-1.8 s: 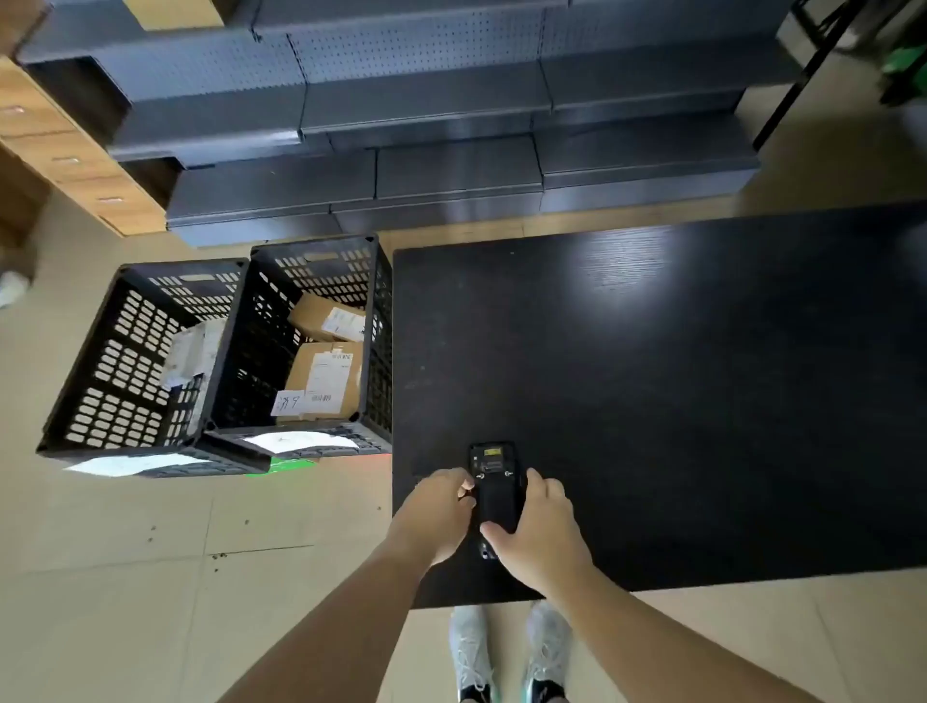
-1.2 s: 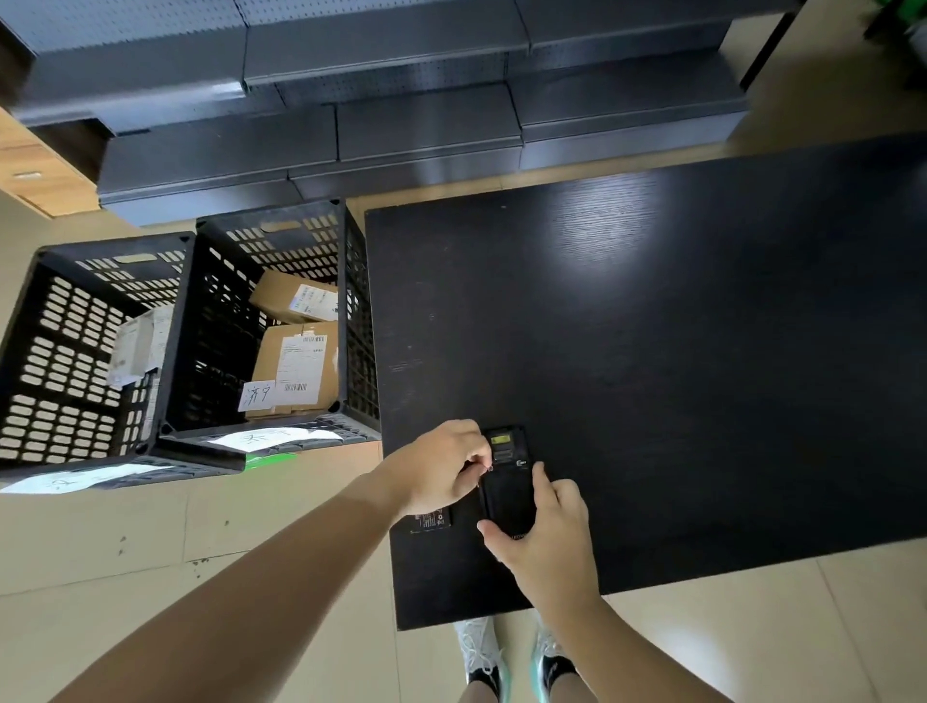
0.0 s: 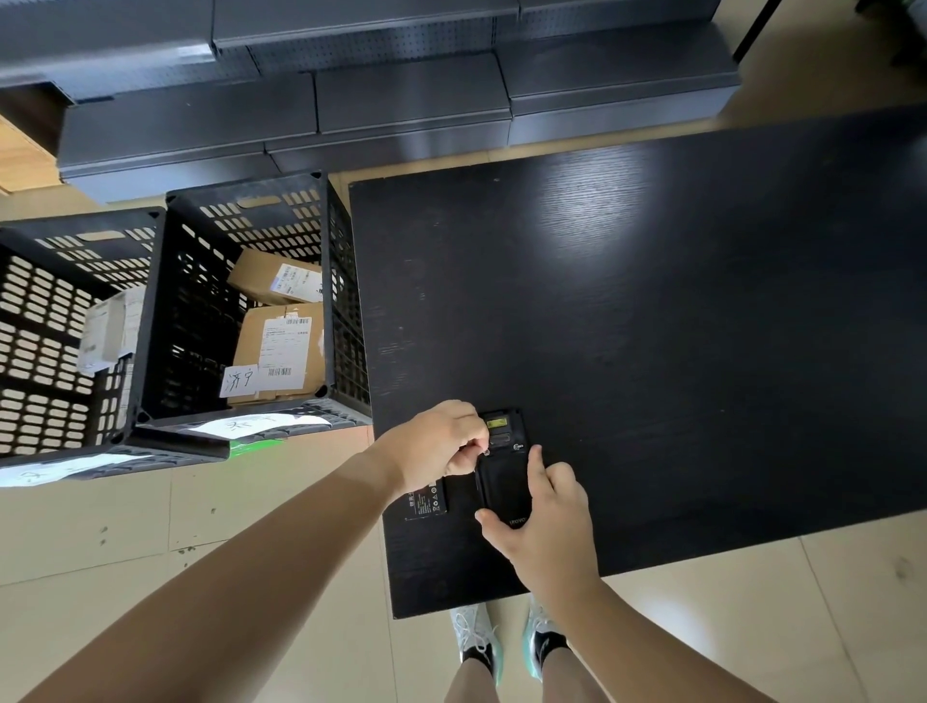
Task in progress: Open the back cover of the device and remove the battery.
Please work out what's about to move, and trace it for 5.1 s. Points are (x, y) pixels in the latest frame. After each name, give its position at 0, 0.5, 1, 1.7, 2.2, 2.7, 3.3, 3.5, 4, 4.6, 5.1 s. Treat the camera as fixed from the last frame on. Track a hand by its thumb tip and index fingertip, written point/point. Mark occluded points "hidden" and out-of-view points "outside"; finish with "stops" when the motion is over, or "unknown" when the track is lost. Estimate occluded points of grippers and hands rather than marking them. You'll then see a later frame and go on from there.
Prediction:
left hand: (455, 444)/(473, 450) (450, 445)/(470, 454) (500, 469)/(488, 429) (550, 492)/(462, 452) (550, 493)/(463, 453) (550, 496)/(465, 453) (550, 494)/(465, 451) (550, 494)/(464, 451) (549, 495)/(463, 450) (549, 508)/(466, 462) (531, 551)/(472, 465)
right hand: (479, 510)/(538, 444) (479, 510)/(538, 444) (528, 481)/(540, 445) (527, 448)/(526, 446) (527, 443)/(528, 443) (525, 439)/(527, 436) (525, 433)/(528, 432) (525, 434)/(524, 431) (525, 436)/(522, 431) (526, 478)/(516, 455) (511, 475)/(505, 454)

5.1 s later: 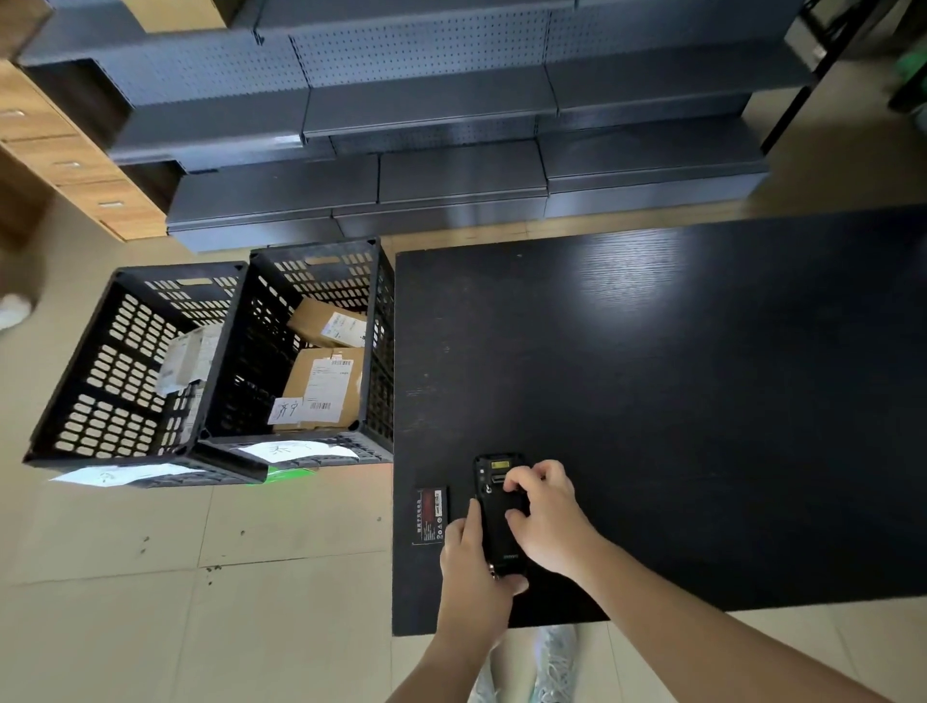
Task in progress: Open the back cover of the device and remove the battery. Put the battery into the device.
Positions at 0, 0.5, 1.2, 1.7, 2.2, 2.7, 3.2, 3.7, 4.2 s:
black back cover: (503, 526) (506, 527) (596, 506) (603, 517) stops
left hand: (521, 585)/(475, 500) (499, 547)/(487, 507) (585, 520)/(576, 492) (601, 527)/(595, 512) (570, 530)/(562, 501) (491, 551)/(476, 516) (490, 569)/(472, 534) (491, 578)/(481, 543) (498, 561)/(503, 542)
right hand: (510, 513)/(504, 492) (519, 518)/(526, 497) (607, 512)/(618, 497) (614, 519)/(624, 504) (595, 522)/(602, 500) (522, 552)/(528, 509) (527, 565)/(537, 525) (526, 554)/(531, 523) (524, 550)/(523, 530)

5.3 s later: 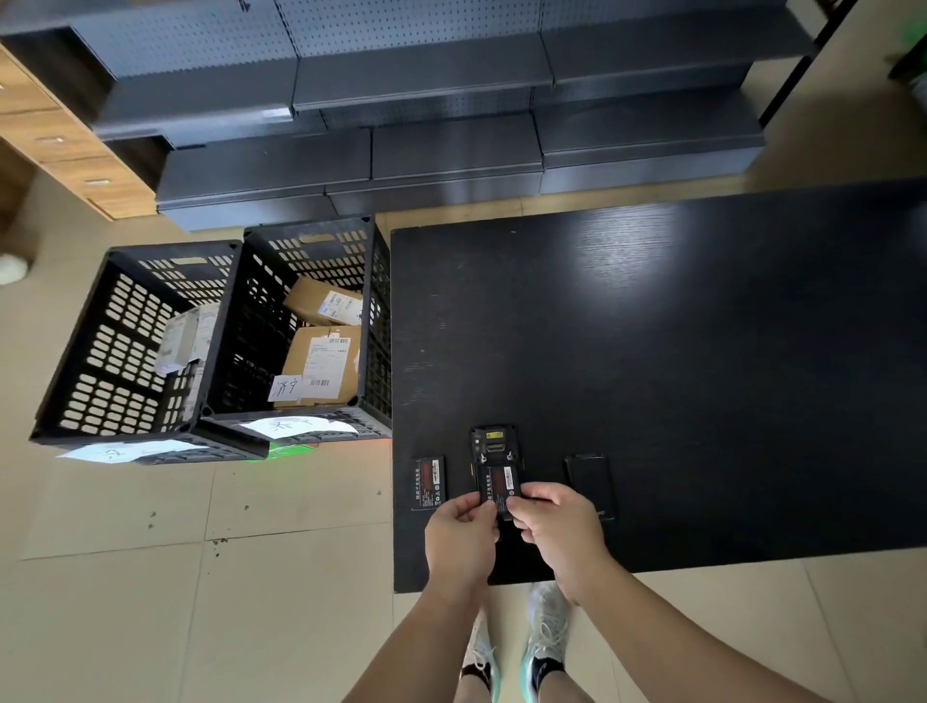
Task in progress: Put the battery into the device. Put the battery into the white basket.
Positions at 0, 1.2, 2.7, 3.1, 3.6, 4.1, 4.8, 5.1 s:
black battery with red label: (500, 488) outside outside outside outside outside outside outside
left hand: (490, 506)/(484, 498) outside outside outside outside outside outside outside
right hand: (510, 502)/(515, 491) outside outside outside outside outside outside outside

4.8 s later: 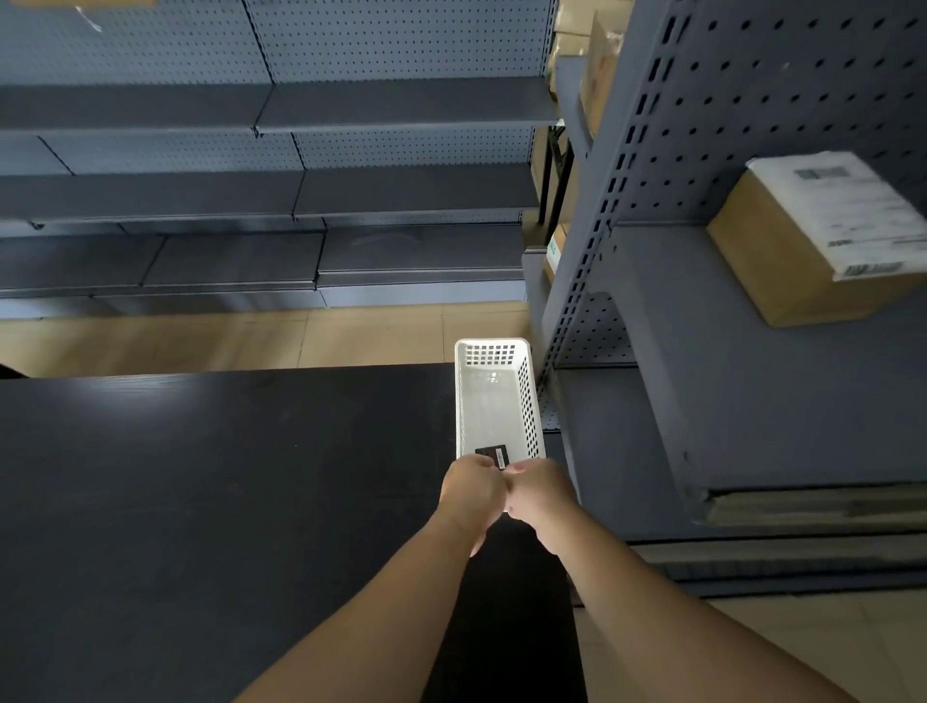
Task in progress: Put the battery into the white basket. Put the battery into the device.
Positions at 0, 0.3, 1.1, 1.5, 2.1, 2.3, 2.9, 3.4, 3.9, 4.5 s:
black battery with red label: (492, 459) (493, 486) hidden hidden hidden hidden hidden hidden hidden hidden
left hand: (486, 487)/(498, 483) (432, 447)/(438, 437) outside unknown
right hand: (506, 490)/(503, 497) (503, 455)/(503, 451) outside unknown

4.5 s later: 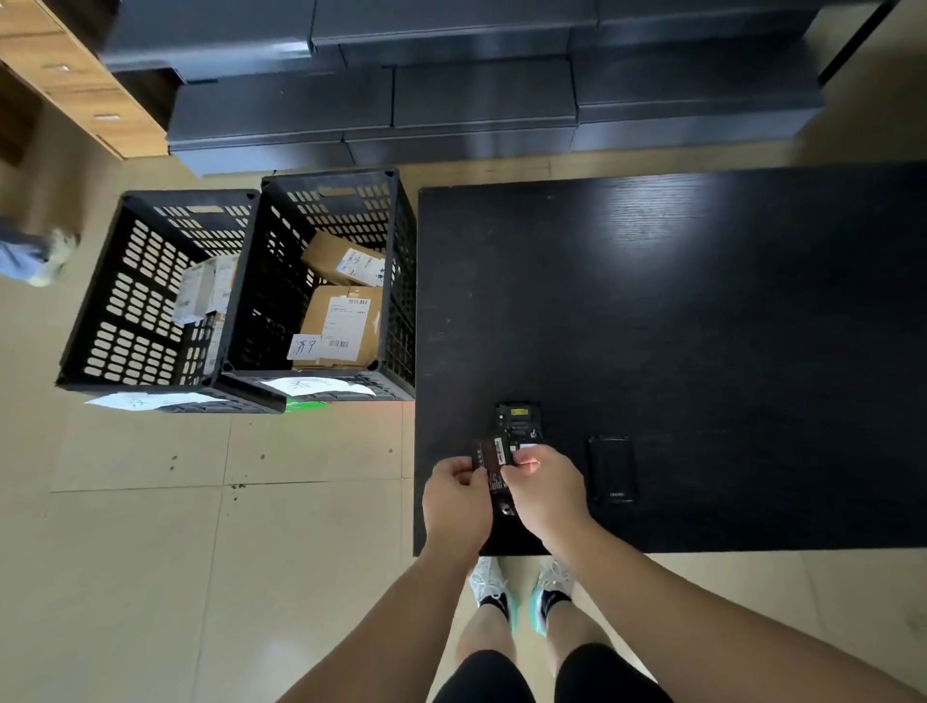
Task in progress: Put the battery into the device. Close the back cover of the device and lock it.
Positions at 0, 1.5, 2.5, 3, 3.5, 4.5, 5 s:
black back cover: (613, 470) (613, 470) (613, 470) (613, 470) (614, 468) (584, 457) (524, 468)
black battery with red label: (494, 464) (521, 469) (523, 468) (521, 468) (521, 468) hidden hidden
left hand: (476, 471)/(476, 464) (506, 470)/(506, 469) (510, 488)/(493, 473) (599, 477)/(591, 466) (595, 477)/(599, 475) (567, 455)/(560, 449) (505, 471)/(502, 465)
right hand: (506, 469)/(509, 460) (532, 470)/(539, 471) (537, 486)/(548, 479) (638, 471)/(640, 466) (631, 470)/(635, 467) (600, 458)/(603, 453) (538, 468)/(544, 460)

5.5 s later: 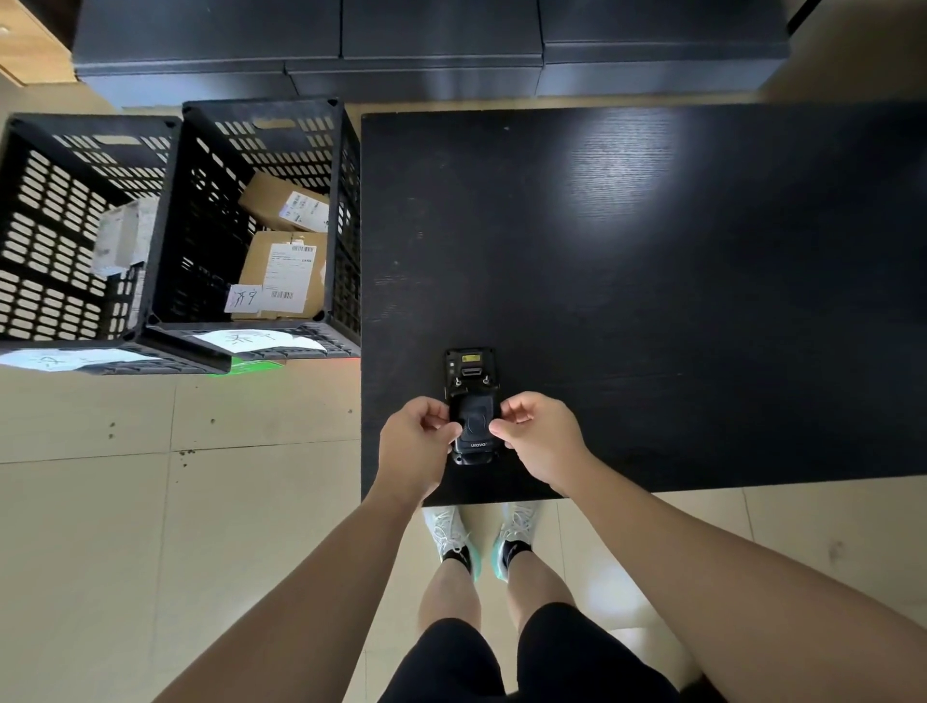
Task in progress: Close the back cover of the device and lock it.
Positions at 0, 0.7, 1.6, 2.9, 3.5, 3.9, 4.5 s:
left hand: (453, 427)/(451, 419) (454, 421)/(448, 409) (459, 389)/(446, 381) (451, 374)/(450, 378) (426, 378)/(439, 385) (434, 383)/(442, 387) (450, 380)/(446, 387)
right hand: (492, 426)/(498, 418) (492, 417)/(494, 415) (484, 387)/(499, 395) (469, 387)/(498, 381) stops

